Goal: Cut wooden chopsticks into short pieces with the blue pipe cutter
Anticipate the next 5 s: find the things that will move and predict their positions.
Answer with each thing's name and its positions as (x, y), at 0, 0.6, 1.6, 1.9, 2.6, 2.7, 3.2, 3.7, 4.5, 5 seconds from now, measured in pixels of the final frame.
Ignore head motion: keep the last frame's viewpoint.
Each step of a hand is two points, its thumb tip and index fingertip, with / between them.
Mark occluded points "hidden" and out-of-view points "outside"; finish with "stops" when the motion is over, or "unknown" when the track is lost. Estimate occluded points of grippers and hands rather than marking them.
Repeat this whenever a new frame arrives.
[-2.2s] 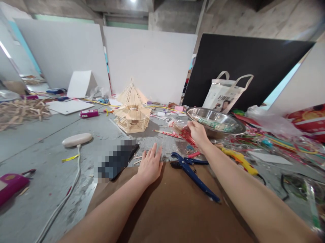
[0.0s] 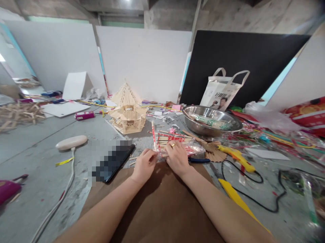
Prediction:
clear plastic bag: (191, 148) (193, 147) (192, 149) (191, 148) (191, 148) (195, 148) (227, 114) (214, 125) (228, 171) (242, 218)
left hand: (155, 157)/(158, 157) (160, 160)/(162, 160) (159, 160)/(158, 159) (157, 158)/(156, 158) (165, 168)/(165, 164) (165, 166)/(166, 157) (164, 165)/(165, 154) (163, 166)/(165, 159) (162, 163)/(166, 159) (168, 173)/(174, 169)
right hand: (168, 151)/(166, 150) (168, 150)/(169, 146) (168, 153)/(167, 153) (166, 155)/(166, 156) (170, 157)/(166, 155) (172, 154)/(168, 153) (220, 104)/(214, 107) (214, 113)/(213, 109) unknown

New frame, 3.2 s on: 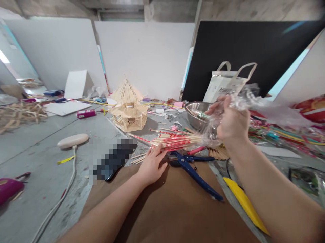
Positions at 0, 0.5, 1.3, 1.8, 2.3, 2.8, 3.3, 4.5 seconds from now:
clear plastic bag: (235, 108) (219, 121) (235, 170) (252, 221) (324, 140) hidden hidden hidden
wooden chopstick: hidden hidden hidden (180, 143) (183, 147) (201, 159) (178, 173) (177, 173)
wooden chopstick: hidden hidden hidden (181, 144) (183, 148) (202, 160) (178, 173) (178, 174)
red-printed chopstick wrapper: hidden hidden hidden (179, 144) (182, 148) (203, 157) (177, 168) (175, 167)
left hand: (165, 163)/(167, 152) (165, 165)/(167, 157) (164, 161)/(168, 157) (170, 172)/(176, 167) (170, 176)/(176, 170) (178, 191)/(186, 185) (152, 157)/(149, 151) (167, 149)/(161, 148)
right hand: (227, 97)/(219, 101) (220, 108)/(218, 104) unknown

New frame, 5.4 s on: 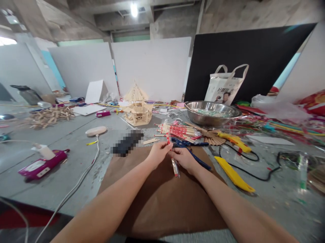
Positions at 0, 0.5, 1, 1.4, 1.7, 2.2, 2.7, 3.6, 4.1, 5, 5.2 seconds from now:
wooden chopstick: (172, 155) (168, 158) (178, 145) (180, 140) (181, 141) (191, 144) (202, 138) (222, 129) (207, 120) (181, 145) (184, 142)
wooden chopstick: (173, 155) (166, 158) (173, 146) (176, 142) (178, 143) (187, 146) (200, 140) (218, 131) (204, 123) (171, 146) (179, 145)
red-printed chopstick wrapper: (172, 151) (167, 159) (176, 146) (173, 147) (174, 147) (181, 148) (163, 136) hidden hidden hidden hidden
left hand: (173, 143)/(173, 149) (173, 150)/(173, 156) (172, 150)/(172, 158) (171, 150)/(171, 158) (173, 150)/(172, 157) (174, 152)/(174, 158) (155, 139)/(157, 144) (154, 144)/(154, 142) (149, 144)/(149, 142) (149, 141)/(149, 142) (156, 140)/(156, 142)
right hand: (169, 152)/(172, 157) (175, 142)/(174, 147) (183, 137)/(180, 141) (175, 142)/(172, 147) (178, 141)/(174, 144) (206, 131)/(201, 135) unknown

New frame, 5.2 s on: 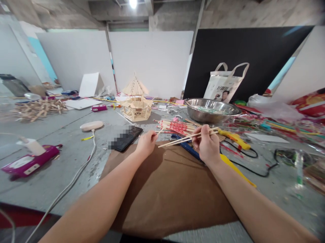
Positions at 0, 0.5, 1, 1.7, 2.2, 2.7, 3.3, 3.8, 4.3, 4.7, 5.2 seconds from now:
wooden chopstick: (188, 138) (188, 141) (177, 141) (161, 125) (167, 128) (174, 134) (173, 135) (177, 136) stops
wooden chopstick: (192, 139) (194, 140) (193, 133) (167, 140) stops
short wooden stick piece: (158, 133) (168, 154) (169, 149) (162, 141) (166, 146) (170, 150) (171, 151) stops
left hand: (157, 136)/(156, 139) (173, 151)/(172, 154) (174, 153)/(173, 153) (167, 141)/(165, 142) (171, 146)/(171, 150) (176, 154)/(176, 157) (176, 156)/(175, 158) (176, 156)/(179, 146) (177, 156)/(177, 155) (177, 154)/(175, 158) (177, 155)/(178, 158)
right hand: (204, 127)/(195, 134) (202, 125)/(197, 133) (202, 127)/(194, 131) (175, 161)/(164, 151) (174, 146)/(172, 142) (173, 146)/(172, 146) (171, 149)/(169, 148) (172, 148)/(171, 150) (173, 148)/(173, 152) (172, 148)/(173, 151) (174, 144)/(173, 148)

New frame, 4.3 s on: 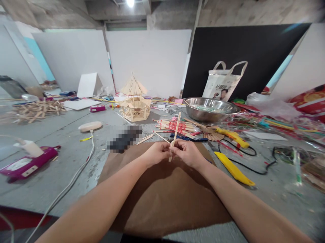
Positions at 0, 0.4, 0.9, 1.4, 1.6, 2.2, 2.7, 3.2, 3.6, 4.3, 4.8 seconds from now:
blue pipe cutter: (189, 140) (189, 140) (189, 140) (189, 140) (189, 140) (189, 140) (189, 140) (184, 144) (188, 130) (186, 131) (182, 133)
wooden chopstick: (175, 136) (176, 136) (177, 136) (178, 136) (178, 136) (179, 136) (171, 130) (162, 127) (161, 126) (167, 130) (168, 123)
short wooden stick piece: (171, 151) (171, 151) (172, 152) (172, 153) (172, 153) (172, 153) (168, 148) (161, 144) (161, 143) (164, 149) (160, 136)
left hand: (176, 155)/(176, 154) (176, 153)/(174, 157) (176, 154)/(177, 157) (175, 152)/(174, 157) (176, 151)/(176, 157) (178, 150)/(176, 157) (172, 144)/(172, 149) (163, 139)/(165, 142) (164, 138)/(165, 139) (169, 142)/(168, 144) (160, 137)/(161, 142)
right hand: (172, 148)/(172, 152) (171, 147)/(172, 150) (173, 144)/(172, 147) (174, 144)/(173, 148) (174, 144)/(173, 147) (174, 143)/(173, 147) (182, 138)/(180, 140) (191, 152)/(190, 147) (192, 139)/(192, 134) (186, 144)/(177, 139) (184, 142)/(184, 131)

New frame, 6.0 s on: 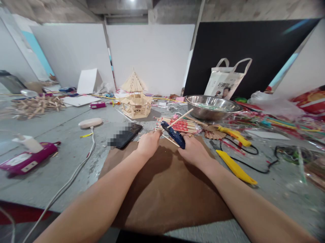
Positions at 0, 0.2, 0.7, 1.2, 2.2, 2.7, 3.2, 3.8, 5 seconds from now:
wooden chopstick: (176, 122) (176, 122) (175, 121) (173, 124) (174, 122) (178, 118) (182, 120) stops
short wooden stick piece: hidden hidden hidden (163, 134) (160, 131) (160, 127) (162, 128) (159, 128) (159, 127)
left hand: (159, 135)/(160, 133) (159, 136)/(160, 134) (159, 136)/(160, 136) (162, 136)/(161, 143) (163, 132)/(159, 138) (164, 130)/(158, 137) (167, 130)/(166, 137) stops
right hand: (180, 147)/(179, 134) (180, 147)/(179, 138) (180, 147)/(181, 140) (181, 147)/(178, 141) (179, 147)/(177, 143) (181, 146)/(177, 136) (183, 147)/(176, 132) (182, 148)/(178, 132) (182, 146)/(179, 136)

